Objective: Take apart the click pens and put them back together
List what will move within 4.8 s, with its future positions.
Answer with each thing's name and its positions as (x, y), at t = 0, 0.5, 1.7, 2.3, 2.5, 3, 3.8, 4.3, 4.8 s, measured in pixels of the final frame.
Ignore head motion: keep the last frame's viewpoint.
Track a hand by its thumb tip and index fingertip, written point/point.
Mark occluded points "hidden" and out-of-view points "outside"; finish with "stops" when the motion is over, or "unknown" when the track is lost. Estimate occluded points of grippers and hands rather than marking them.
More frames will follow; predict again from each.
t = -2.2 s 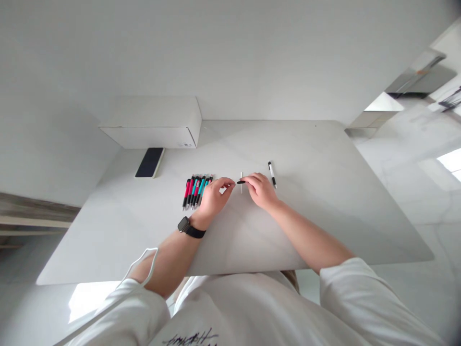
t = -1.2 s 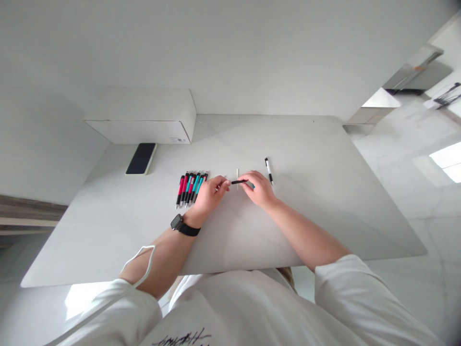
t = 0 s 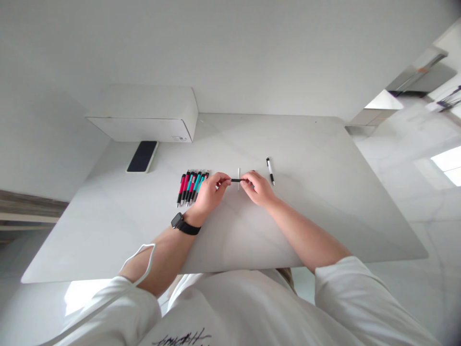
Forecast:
black pen grip section: (235, 180) (235, 180) (215, 171) (224, 177) (227, 180) (230, 183) (226, 179) (224, 179) (221, 177)
white ink refill: (239, 177) (239, 177) (239, 177) (239, 177) (239, 177) (239, 177) (237, 179) (234, 192) (256, 170)
left hand: (228, 182)/(229, 181) (228, 182)/(229, 181) (217, 172)/(217, 170) (226, 180)/(227, 177) (228, 182)/(229, 180) (233, 185)/(234, 183) (228, 181)/(229, 178) (226, 179)/(226, 177) (223, 179)/(227, 173)
right hand: (243, 184)/(241, 183) (242, 184)/(241, 181) (230, 176)/(225, 176) (245, 174)/(242, 175) (245, 176)/(244, 174) (244, 178)/(242, 175) (237, 192)/(237, 190) (246, 191)/(237, 189) (251, 174)/(248, 174)

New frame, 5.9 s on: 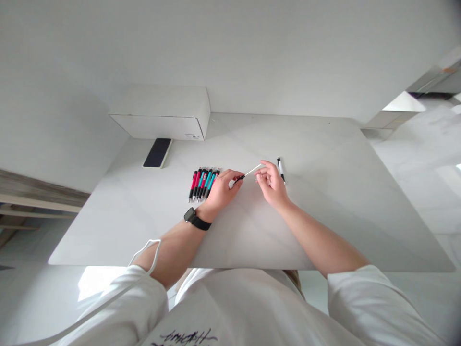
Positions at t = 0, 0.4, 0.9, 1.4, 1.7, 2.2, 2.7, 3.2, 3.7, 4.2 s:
teal click pen barrel: hidden hidden (265, 175) (262, 173) (249, 183) (237, 167) (235, 163) (252, 179) stops
black pen grip section: (238, 179) (237, 180) (238, 179) (240, 194) stops
white ink refill: (252, 171) (250, 173) (248, 172) (253, 197) stops
left hand: (241, 181)/(244, 178) (240, 181)/(244, 179) (240, 181)/(244, 177) (247, 194)/(250, 186) (243, 187)/(246, 182) (239, 176)/(239, 175) (238, 174)/(237, 174) (243, 183)/(245, 182) stops
right hand: (259, 176)/(261, 162) (263, 176)/(256, 165) (266, 179)/(265, 172) (267, 176)/(261, 172) (257, 184)/(248, 181) (260, 180)/(256, 177) (261, 177)/(256, 176) (266, 169)/(267, 167) (263, 173)/(264, 171) (261, 174)/(260, 172)

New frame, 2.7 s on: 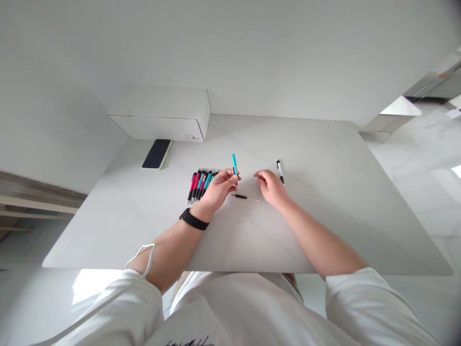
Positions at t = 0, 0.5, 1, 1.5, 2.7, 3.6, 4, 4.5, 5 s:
teal click pen barrel: (235, 165) (251, 181) (251, 180) (250, 179) (261, 175) (268, 171) (264, 176) (262, 182) (257, 185)
black pen grip section: (241, 196) (241, 196) (241, 196) (241, 196) (241, 196) (242, 197) (237, 185) (235, 183) (238, 186)
white ink refill: (253, 199) (253, 199) (253, 199) (253, 199) (253, 199) (252, 200) (248, 184) stops
left hand: (237, 176)/(237, 177) (242, 186)/(245, 184) (241, 186)/(244, 184) (240, 186)/(242, 184) (242, 189)/(246, 183) (242, 198)/(244, 197) (237, 187)/(239, 187) (235, 185)/(237, 184) (238, 187)/(240, 187)
right hand: (260, 179)/(255, 178) (266, 172)/(266, 169) (263, 175)/(263, 174) (261, 176)/(260, 175) (260, 177)/(257, 176) (267, 171)/(262, 170) (266, 179)/(259, 174) (259, 184)/(257, 183) (255, 187)/(251, 185)

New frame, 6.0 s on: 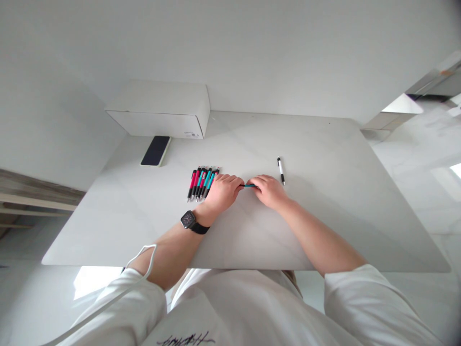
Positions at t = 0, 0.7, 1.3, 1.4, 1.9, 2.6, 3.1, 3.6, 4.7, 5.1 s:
teal click pen barrel: (249, 186) (250, 186) (250, 187) (248, 187) (247, 186) (247, 186) (247, 186) (249, 187) (276, 166) (278, 165)
black pen grip section: (241, 186) (241, 186) (240, 187) (240, 187) (241, 187) (240, 187) (240, 187) (239, 186) (270, 173) (271, 172)
left hand: (242, 187)/(243, 187) (243, 187)/(245, 187) (243, 188)/(244, 187) (244, 188)/(244, 188) (244, 188)/(244, 188) (244, 189)/(243, 189) (244, 189)/(243, 189) (243, 188)/(243, 187) (245, 187)/(240, 195) (249, 194)/(238, 202)
right hand: (255, 188)/(248, 186) (255, 187)/(248, 187) (251, 188)/(248, 186) (250, 187)/(248, 187) (250, 187)/(248, 187) (249, 188)/(248, 188) (249, 189)/(248, 188) (251, 188)/(248, 185) (280, 161)/(281, 153) (282, 160)/(283, 151)

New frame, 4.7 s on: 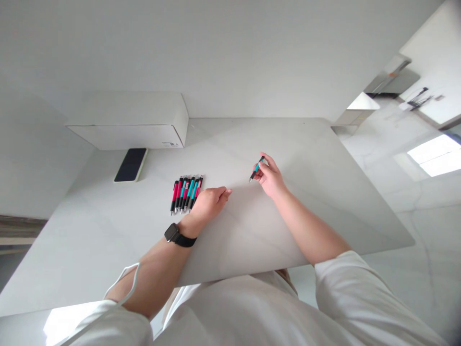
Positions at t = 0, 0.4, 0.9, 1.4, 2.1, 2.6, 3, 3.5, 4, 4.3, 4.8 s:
teal click pen barrel: (256, 168) (259, 167) (288, 154) (283, 159) (269, 165) (267, 168) stops
black pen grip section: (252, 176) (254, 175) (280, 162) (277, 168) (272, 180) (271, 180) (270, 180) (270, 179) (269, 178) hidden hidden
red click pen barrel: (198, 190) (198, 190) (198, 190) (198, 190) (198, 190) (198, 190) (206, 189) (217, 188) (227, 187) (232, 180) (232, 181)
left hand: (229, 192)/(225, 201) (234, 199)/(224, 208) (235, 200)/(224, 209) (234, 200)/(223, 208) (235, 201)/(225, 209) (232, 198)/(234, 198) (219, 190)/(220, 179) (208, 192)/(219, 182) (225, 192)/(228, 180) (224, 188)/(223, 181) (223, 187)/(224, 187)
right hand: (260, 163)/(261, 155) (262, 162)/(263, 153) (293, 148)/(295, 139) (284, 155)/(290, 145) (270, 164)/(267, 163) (268, 164)/(265, 162) (266, 166)/(261, 164) (245, 182)/(240, 181) (241, 184)/(240, 185) (246, 176)/(246, 178) (244, 178)/(244, 176)

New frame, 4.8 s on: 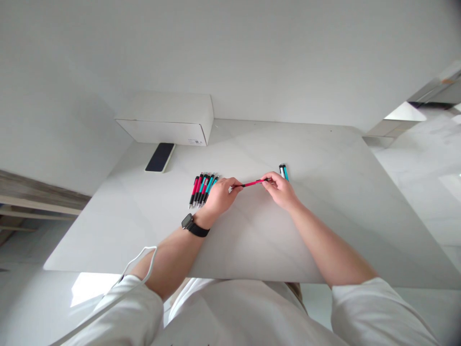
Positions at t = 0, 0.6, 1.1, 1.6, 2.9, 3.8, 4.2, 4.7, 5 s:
red click pen barrel: (251, 184) (251, 184) (251, 183) (252, 183) (268, 181) (272, 187) (266, 187) (268, 189) (270, 190)
white ink refill: hidden hidden hidden hidden (251, 175) (252, 177) (252, 179) (254, 182) (252, 184)
right hand: (263, 182)/(263, 180) (264, 182)/(262, 185) (264, 182)/(263, 179) (264, 181)/(263, 181) (274, 176)/(275, 175) (273, 180)/(276, 179) (263, 182)/(265, 179) (260, 183)/(259, 181) (258, 184)/(257, 185)

